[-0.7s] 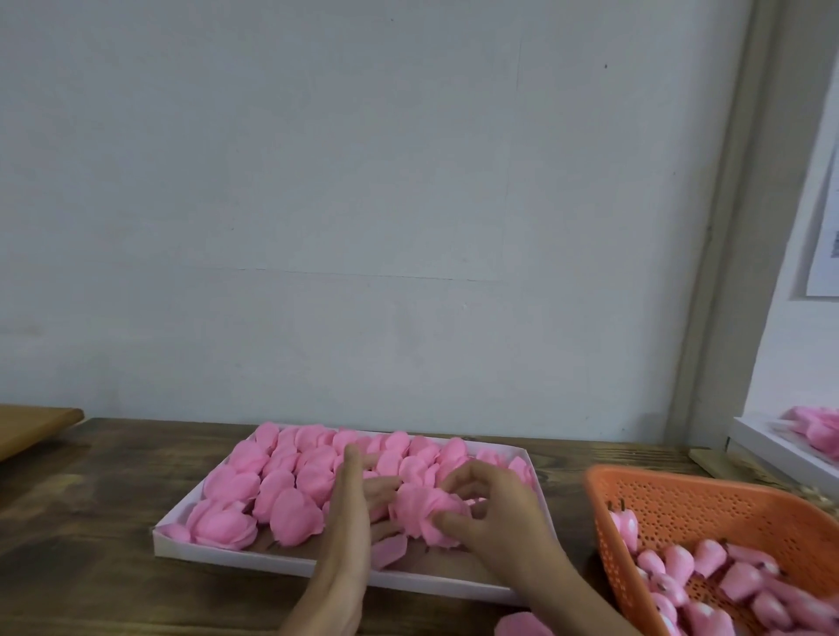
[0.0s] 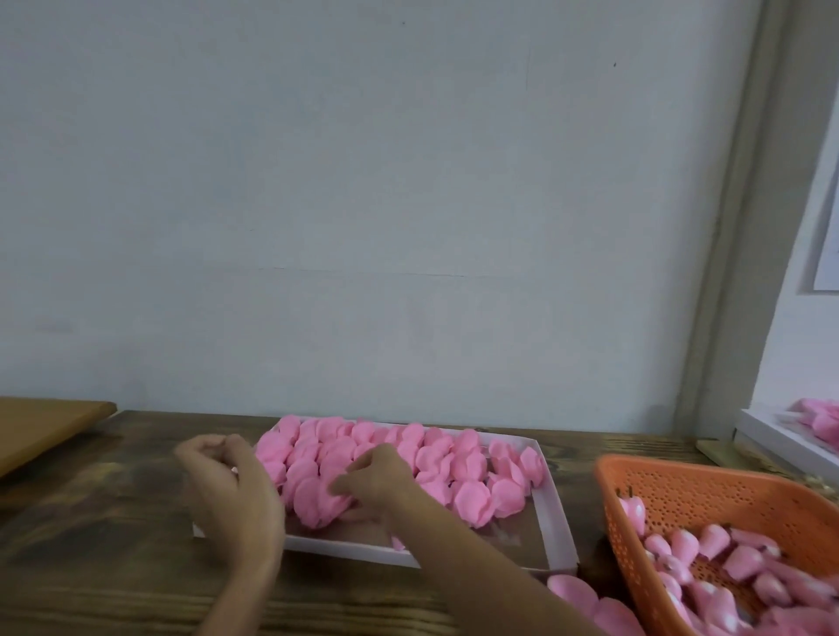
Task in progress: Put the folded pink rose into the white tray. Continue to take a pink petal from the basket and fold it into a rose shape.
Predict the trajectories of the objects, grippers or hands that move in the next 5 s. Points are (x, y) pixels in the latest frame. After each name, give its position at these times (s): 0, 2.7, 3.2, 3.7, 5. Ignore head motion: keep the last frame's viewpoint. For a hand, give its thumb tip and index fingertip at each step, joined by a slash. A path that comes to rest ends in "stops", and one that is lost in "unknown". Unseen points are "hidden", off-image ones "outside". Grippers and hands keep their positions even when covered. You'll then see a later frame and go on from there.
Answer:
folded pink rose: (321, 498) (371, 517) stops
pink petal sheet: hidden hidden (404, 632) (416, 593) (389, 464)

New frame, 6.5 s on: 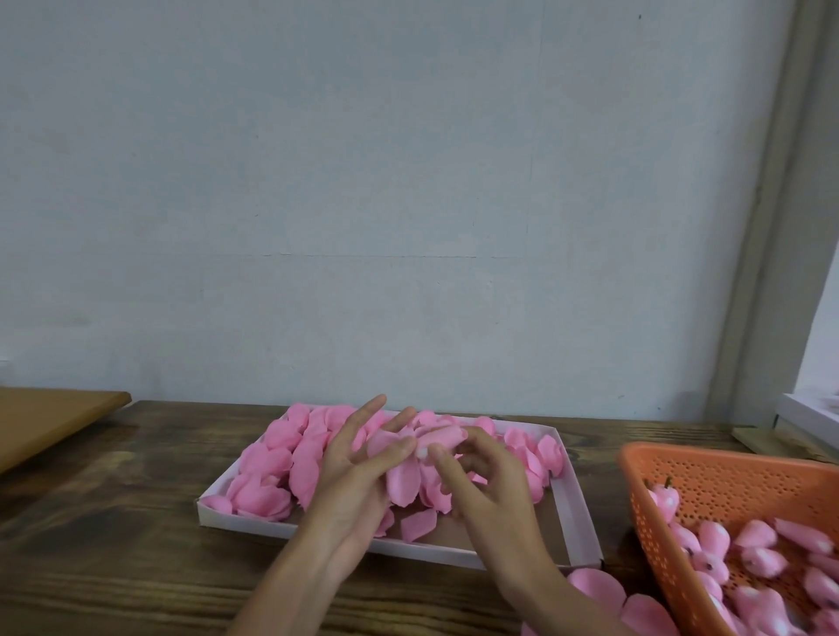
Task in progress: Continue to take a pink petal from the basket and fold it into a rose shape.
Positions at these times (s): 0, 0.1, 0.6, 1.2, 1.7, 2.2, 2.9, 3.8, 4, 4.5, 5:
pink petal sheet: (400, 459) (401, 459) (413, 462) (418, 461) (411, 470) (422, 462) (428, 465) (419, 463) (420, 463) (430, 465) (436, 463)
left hand: (418, 443)/(394, 398) (415, 448)/(398, 400) (427, 461)/(406, 403) (412, 426)/(392, 396) (406, 442)/(385, 410) (417, 434)/(410, 420) (427, 437)/(436, 421) (399, 440)/(394, 431) (406, 431)/(405, 424) (414, 435)/(424, 436) (414, 436)/(413, 413)
right hand: (432, 445)/(429, 445) (429, 448)/(427, 441) (429, 454)/(462, 409) (438, 450)/(442, 437) (421, 463)/(435, 438) (420, 464)/(430, 438) (423, 465)/(432, 432) (428, 453)/(430, 439) (424, 461)/(428, 443) (426, 463)/(435, 448) (432, 456)/(441, 445)

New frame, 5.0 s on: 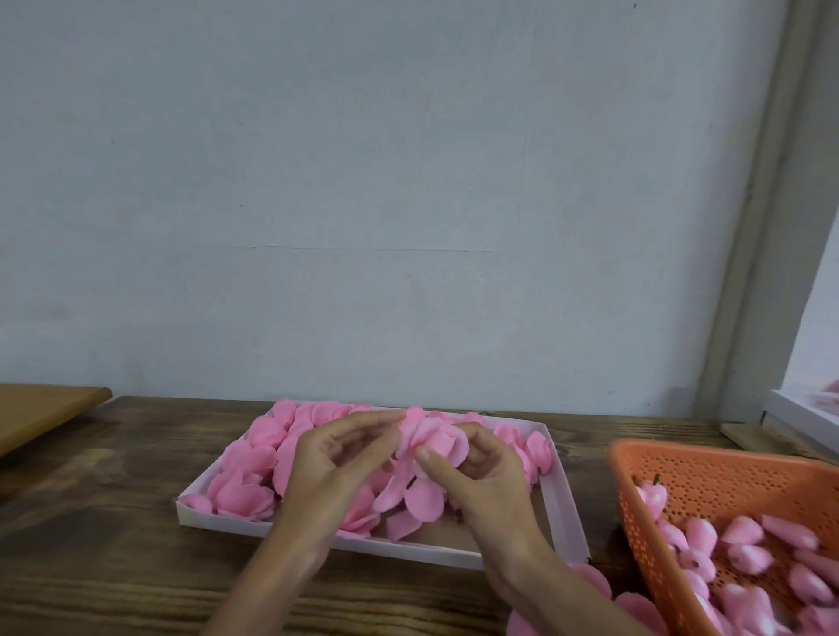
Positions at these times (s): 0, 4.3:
pink petal sheet: (421, 462) (398, 505)
pink foam bud: (438, 443) (396, 496)
left hand: (399, 434)/(398, 410) (387, 459)/(413, 475)
right hand: (417, 454)/(426, 443) (392, 522)/(377, 455)

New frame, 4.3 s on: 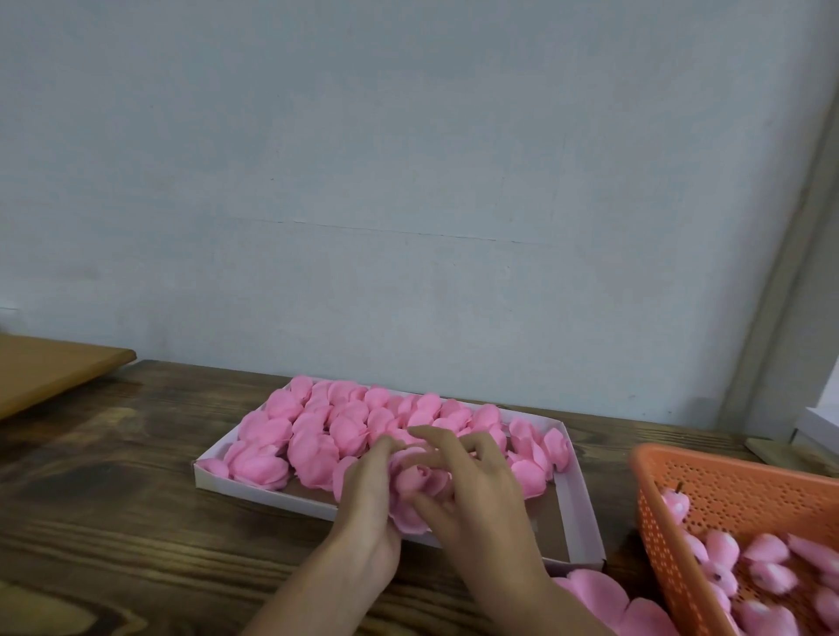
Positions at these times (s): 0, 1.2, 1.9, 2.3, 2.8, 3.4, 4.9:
pink petal sheet: (414, 488) (393, 476) (390, 474) (390, 477) (389, 469) (390, 469) hidden
pink foam bud: (413, 479) (386, 467) (383, 474) (383, 477) (381, 475) (385, 475) hidden
left hand: (405, 441)/(430, 460) (407, 439)/(416, 445) (389, 429)/(402, 448) (390, 434)/(405, 446) (394, 428)/(413, 441) (400, 432)/(408, 444) (436, 454)/(458, 447)
right hand: (408, 503)/(398, 436) (435, 448)/(428, 441) (412, 492)/(396, 488) (417, 493)/(413, 497) (387, 514)/(404, 493) (401, 497)/(415, 482) (423, 476)/(413, 480)

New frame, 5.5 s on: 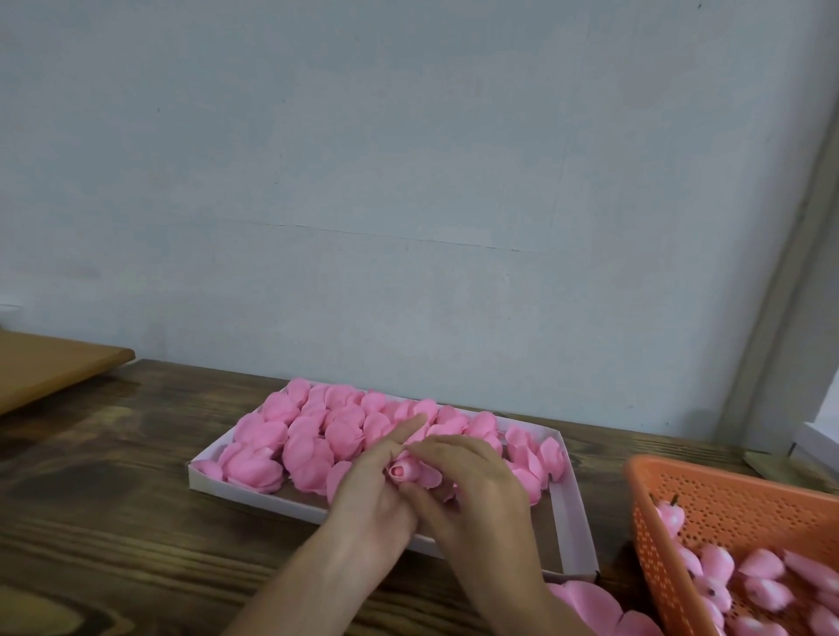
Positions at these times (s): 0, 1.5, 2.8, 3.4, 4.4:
pink petal sheet: (413, 471) (387, 438) (358, 426) (376, 429) (372, 440)
pink foam bud: (401, 469) (385, 430) (358, 421) (374, 422) (353, 421)
left hand: (427, 427)/(451, 433) (457, 456)/(432, 448) (429, 416)/(402, 437) (444, 412)/(454, 416) (419, 395)/(405, 441)
right hand: (405, 480)/(409, 449) (458, 410)/(456, 411) (435, 426)/(440, 421) (399, 464)/(399, 428) (395, 464)/(398, 450)

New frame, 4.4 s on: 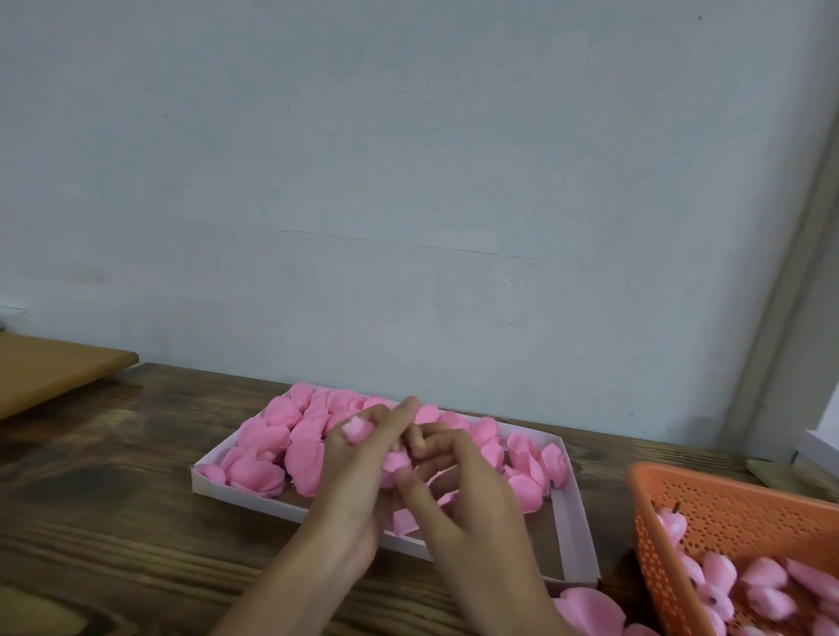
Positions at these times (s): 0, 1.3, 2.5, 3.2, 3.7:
pink petal sheet: (374, 446) (394, 451) (387, 428) (407, 452) (411, 452)
pink foam bud: (355, 428) hidden (381, 426) hidden hidden
left hand: (420, 402)/(407, 447) (430, 434)/(426, 425) (456, 420)/(443, 433) (428, 469)/(438, 453) (428, 480)/(444, 469)
right hand: (396, 470)/(399, 456) (423, 443)/(429, 429) (425, 437)/(403, 442) (411, 471)/(400, 439) (417, 475)/(405, 458)

